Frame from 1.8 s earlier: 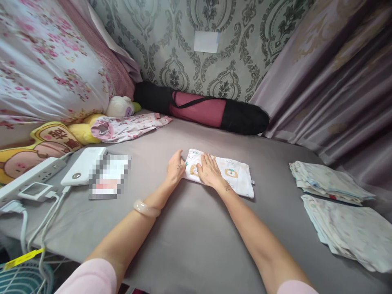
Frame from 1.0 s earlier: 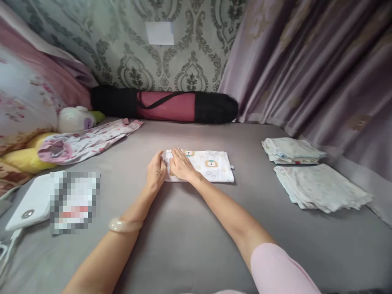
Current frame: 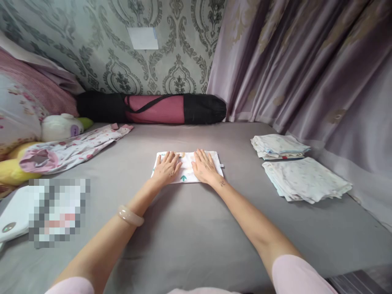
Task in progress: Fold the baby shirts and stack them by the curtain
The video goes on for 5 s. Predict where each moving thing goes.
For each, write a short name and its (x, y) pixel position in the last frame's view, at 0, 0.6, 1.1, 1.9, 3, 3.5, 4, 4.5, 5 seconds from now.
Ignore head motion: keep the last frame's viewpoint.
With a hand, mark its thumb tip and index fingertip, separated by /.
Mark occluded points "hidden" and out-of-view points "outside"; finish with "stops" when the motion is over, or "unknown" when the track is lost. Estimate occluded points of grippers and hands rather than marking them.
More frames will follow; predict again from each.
white lion-print baby shirt: (187, 167) (187, 166) (187, 168) (191, 172) (190, 178) stops
left hand: (180, 164)/(179, 155) (171, 157)/(174, 156) (168, 158)/(170, 157) (159, 181)/(171, 178) (179, 172)/(181, 163) (183, 177)/(175, 165) (178, 178)/(173, 167) (169, 176)/(169, 166) (160, 177)/(161, 164)
right hand: (193, 163)/(195, 153) (203, 157)/(201, 152) (211, 156)/(207, 156) (228, 175)/(219, 177) (179, 180)/(176, 168) (201, 173)/(201, 163) (217, 166)/(215, 157) (203, 171)/(205, 161) (191, 174)/(191, 164)

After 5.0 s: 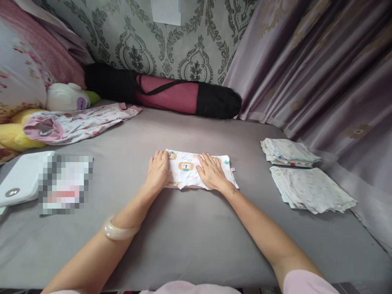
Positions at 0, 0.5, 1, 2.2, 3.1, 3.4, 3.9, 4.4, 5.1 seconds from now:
white lion-print baby shirt: (198, 170) (198, 170) (198, 170) (198, 170) (198, 173) (209, 174) (296, 183) (328, 187) (311, 191)
left hand: (166, 165)/(169, 152) (160, 157)/(164, 149) (160, 148)/(163, 149) (177, 174)/(173, 159) unknown
right hand: (198, 167)/(199, 157) (179, 167)/(180, 155) (163, 168)/(167, 154) (214, 182)/(209, 170) (229, 174)/(228, 171) (233, 174)/(234, 173) (322, 185)/(324, 186) (373, 180)/(369, 177) (327, 180)/(324, 176)

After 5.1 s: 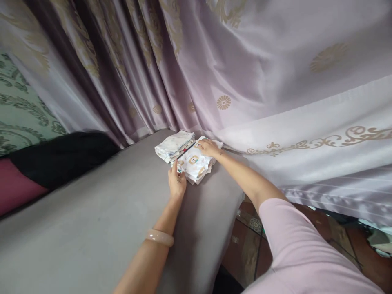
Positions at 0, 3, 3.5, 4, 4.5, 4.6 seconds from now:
white lion-print baby shirt: (196, 161) (129, 234) stops
left hand: (183, 173)/(177, 160) (71, 278)/(84, 259) outside unknown
right hand: (198, 145)/(198, 143) (115, 210)/(103, 211) outside unknown

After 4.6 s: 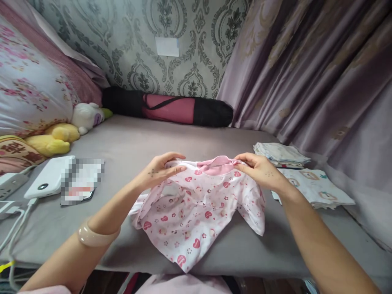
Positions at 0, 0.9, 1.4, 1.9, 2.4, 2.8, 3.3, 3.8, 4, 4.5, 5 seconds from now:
pink heart-print baby shirt: (196, 204) (216, 121) (211, 133) (211, 130) (190, 193) (191, 182) (187, 179) (188, 177) (189, 177) (187, 179) (187, 181)
right hand: (233, 164)/(231, 162) (254, 88)/(246, 94) (272, 70)/(260, 78) (357, 61)/(328, 45) (216, 141)/(218, 145) (209, 144)/(211, 146) (192, 140)/(193, 143) (188, 141)/(189, 143) (189, 138)/(188, 141) (189, 138)/(187, 138) (190, 137)/(188, 137)

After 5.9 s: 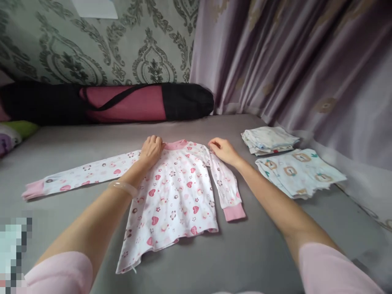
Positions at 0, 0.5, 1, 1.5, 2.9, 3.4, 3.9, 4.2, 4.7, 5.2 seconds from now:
left hand: (164, 144)/(162, 144) (196, 151)/(199, 153) (199, 154)/(203, 150) (212, 161)/(206, 148) (131, 250)/(118, 265) (114, 256)/(107, 248) (206, 245)/(211, 230) (219, 239)/(224, 231) (224, 233)/(226, 234) (236, 231)/(237, 234)
right hand: (209, 147)/(206, 148) (235, 211)/(228, 213) (275, 141)/(272, 146) (267, 146)/(268, 147) (226, 219)/(219, 210) (237, 221)/(227, 225) (220, 223)/(228, 233) (225, 225)/(233, 234) (216, 163)/(209, 166) (216, 163)/(210, 164)

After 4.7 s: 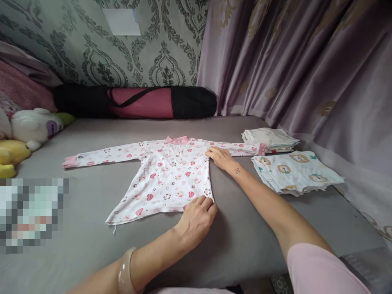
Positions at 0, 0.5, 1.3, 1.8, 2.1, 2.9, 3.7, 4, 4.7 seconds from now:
pink heart-print baby shirt: (173, 176) (177, 177) (170, 177) (168, 180) (168, 178) (171, 176) (174, 181) (174, 181) (182, 178)
left hand: (212, 211)/(213, 213) (223, 212)/(224, 216) (132, 196)/(131, 196) (129, 202)/(125, 211) (124, 202)/(122, 206) (116, 215)/(128, 203) (123, 199)/(124, 195) (175, 155)/(180, 151) (195, 145)/(197, 148)
right hand: (213, 156)/(207, 158) (213, 156)/(209, 157) (197, 209)/(186, 195) (157, 167)/(152, 168) (144, 162)/(149, 153) (137, 185)/(144, 170) (196, 173)/(187, 175) (189, 151)/(189, 144) (261, 148)/(262, 144)

